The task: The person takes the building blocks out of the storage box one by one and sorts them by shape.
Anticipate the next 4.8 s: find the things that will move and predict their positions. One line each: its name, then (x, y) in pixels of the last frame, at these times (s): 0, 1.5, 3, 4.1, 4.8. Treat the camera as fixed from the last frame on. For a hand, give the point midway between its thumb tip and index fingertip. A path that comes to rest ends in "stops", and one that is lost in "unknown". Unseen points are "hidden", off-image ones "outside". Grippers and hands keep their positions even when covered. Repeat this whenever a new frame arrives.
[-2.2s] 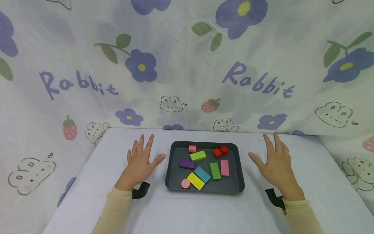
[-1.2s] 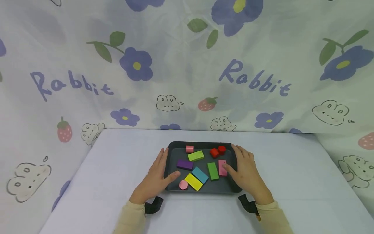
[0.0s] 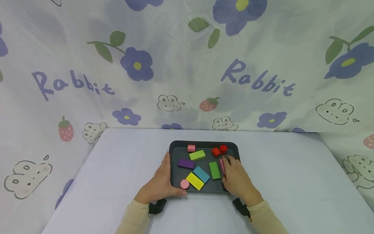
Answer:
pink rectangular block: (223, 167) (224, 165) (236, 152) (246, 150) (245, 151)
right hand: (218, 168) (217, 166) (230, 153) (241, 149) (241, 151)

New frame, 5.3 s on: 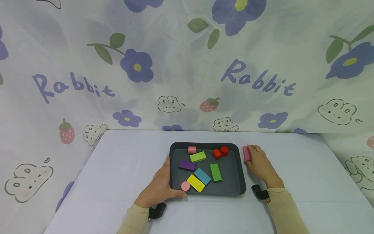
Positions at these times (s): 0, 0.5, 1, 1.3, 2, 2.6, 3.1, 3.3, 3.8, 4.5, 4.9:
right hand: (242, 154) (242, 154) (243, 153) (244, 151) (238, 149) (229, 151) (218, 156) (215, 159) (209, 166) (206, 174) (208, 175)

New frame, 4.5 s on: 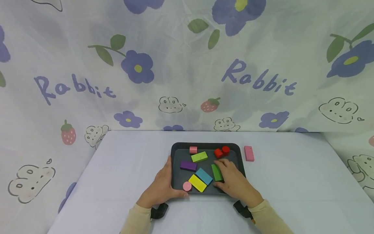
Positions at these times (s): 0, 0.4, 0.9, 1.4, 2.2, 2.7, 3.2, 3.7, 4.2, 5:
green rectangular block: (217, 172) (217, 172) (218, 169) (224, 164) (231, 158) (236, 156) (244, 152) (250, 151) (255, 151) (258, 152)
right hand: (208, 174) (209, 175) (209, 171) (215, 166) (224, 160) (230, 156) (238, 153) (244, 151) (249, 151) (253, 152)

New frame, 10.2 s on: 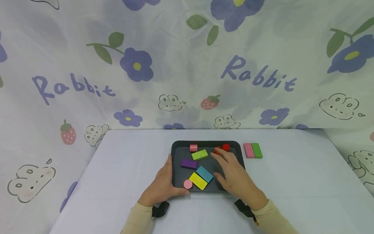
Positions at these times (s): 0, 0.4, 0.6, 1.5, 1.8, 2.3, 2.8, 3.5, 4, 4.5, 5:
blue rectangular block: (205, 174) (205, 174) (205, 174) (204, 174) (204, 174) (207, 174) (208, 173) (212, 169) (217, 163) (223, 158) (230, 153)
right hand: (207, 165) (201, 170) (200, 172) (196, 179) (197, 179) (199, 178) (200, 177) (204, 171) (210, 166) (216, 160) (224, 154)

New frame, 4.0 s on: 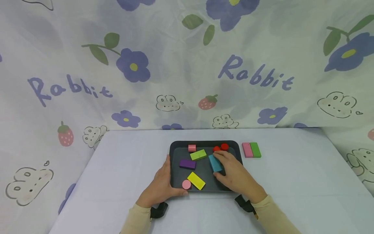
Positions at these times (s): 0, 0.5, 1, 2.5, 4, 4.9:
blue rectangular block: (215, 163) (221, 158) (229, 153) (245, 146) (260, 145) (264, 147)
right hand: (208, 166) (214, 160) (222, 154) (240, 147) (255, 145) (258, 147)

